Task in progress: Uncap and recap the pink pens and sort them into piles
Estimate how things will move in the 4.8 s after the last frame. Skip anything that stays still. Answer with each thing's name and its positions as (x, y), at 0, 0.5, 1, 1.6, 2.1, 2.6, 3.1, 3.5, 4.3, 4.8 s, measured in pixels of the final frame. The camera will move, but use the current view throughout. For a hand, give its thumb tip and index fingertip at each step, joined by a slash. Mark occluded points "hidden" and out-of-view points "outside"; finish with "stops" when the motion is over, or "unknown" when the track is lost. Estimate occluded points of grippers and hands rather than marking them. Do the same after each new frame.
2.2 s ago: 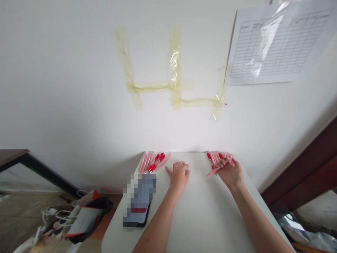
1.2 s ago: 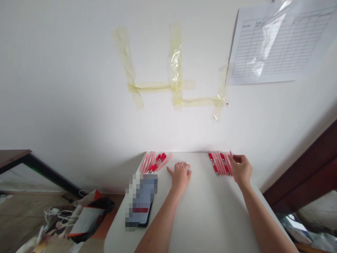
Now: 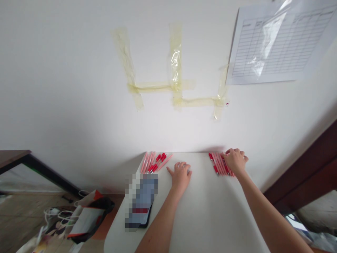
pink pen: (165, 162) (165, 162) (170, 159) (188, 165) (197, 170) (200, 168) stops
left hand: (190, 172)/(191, 167) (175, 166)/(175, 161) (167, 164)/(170, 161) (181, 167)/(186, 166) (192, 169)/(195, 169) stops
right hand: (224, 153)/(227, 154) (206, 167)/(201, 162) (201, 176)/(194, 173) (204, 173)/(199, 164) (204, 172)/(200, 168) (208, 168)/(205, 167) (207, 169)/(205, 167) (207, 169)/(207, 163) (210, 167)/(208, 166) (210, 167)/(208, 165)

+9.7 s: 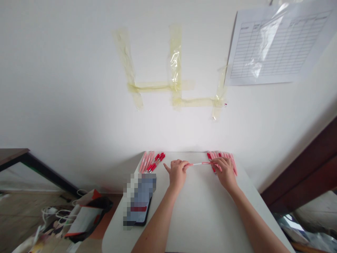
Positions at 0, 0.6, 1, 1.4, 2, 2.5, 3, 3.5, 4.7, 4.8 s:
pink pen: (188, 165) (186, 163) (182, 164) (181, 164) (182, 164) stops
pink pen cap section: (209, 163) (209, 161) (209, 161) (208, 161) (209, 161) (209, 161) (205, 166) (201, 171) (204, 169) (204, 168)
white pen refill: (197, 164) (193, 161) (186, 160) stops
left hand: (188, 166)/(190, 165) (184, 166)/(185, 164) (180, 167)/(180, 167) (180, 166)/(180, 167) (181, 167)/(181, 167) (182, 167)/(182, 167) (193, 171)/(192, 166) (197, 176)/(197, 175) stops
right hand: (213, 165)/(211, 163) (215, 164)/(213, 161) (214, 164)/(212, 161) (214, 165)/(212, 162) (214, 164)/(212, 162) (214, 164)/(212, 162) (209, 167)/(208, 164) (206, 169)/(204, 168) (211, 167)/(208, 165) (211, 167)/(209, 165)

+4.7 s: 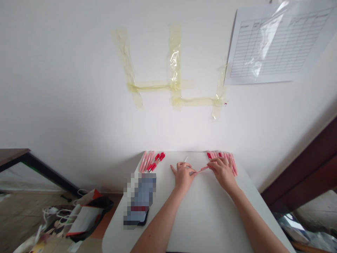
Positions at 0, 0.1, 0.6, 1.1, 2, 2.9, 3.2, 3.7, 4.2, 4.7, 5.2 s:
left hand: (197, 174)/(197, 174) (197, 174)/(196, 174) (195, 171)/(194, 173) (200, 177)/(200, 174) (195, 173)/(195, 172) (195, 172)/(194, 172) (197, 173)/(195, 173) (191, 171)/(191, 169) (192, 171)/(192, 171) stops
right hand: (211, 166)/(208, 165) (211, 166)/(209, 165) (210, 167)/(208, 166) (210, 168)/(208, 166) (208, 168)/(205, 168) (209, 170)/(201, 167) (203, 171)/(200, 169) (198, 174)/(196, 171) (201, 172)/(200, 170) stops

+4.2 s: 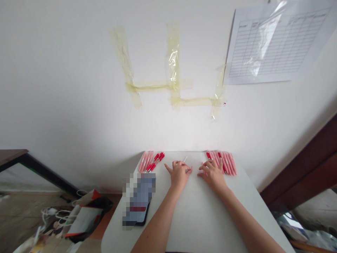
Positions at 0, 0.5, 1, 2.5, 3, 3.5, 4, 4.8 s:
pink pen: (182, 163) (183, 163) (183, 163) (182, 164) (187, 166) (191, 170) (189, 167) (182, 164)
white pen refill: (185, 159) (185, 159) (186, 158) (184, 159) (196, 164) (199, 168) (199, 167) (196, 166)
left hand: (191, 171)/(191, 171) (192, 171)/(192, 171) (193, 171)/(193, 171) (182, 167)/(181, 167) (189, 167)/(189, 167) (193, 171)/(194, 170) (189, 169)/(191, 168) (182, 165)/(183, 164)
right hand: (200, 171)/(199, 170) (201, 171)/(198, 172) (202, 170)/(198, 170) (204, 169)/(201, 168) (204, 168)/(202, 163) (202, 169)/(199, 167) (206, 167)/(205, 166) (205, 167)/(203, 166)

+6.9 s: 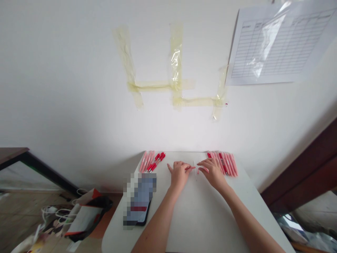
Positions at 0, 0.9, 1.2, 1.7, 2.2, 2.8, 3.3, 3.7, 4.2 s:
left hand: (191, 169)/(192, 168) (194, 168)/(194, 167) (194, 166)/(194, 166) (191, 167)/(190, 167) (187, 165)/(183, 171) (188, 170)/(184, 173) stops
right hand: (200, 168)/(198, 165) (201, 170)/(198, 169) (201, 170)/(199, 169) (204, 167)/(202, 167) (198, 169)/(198, 171) (193, 171)/(192, 172) (196, 170)/(194, 168) (194, 171)/(192, 171) (193, 171)/(192, 170)

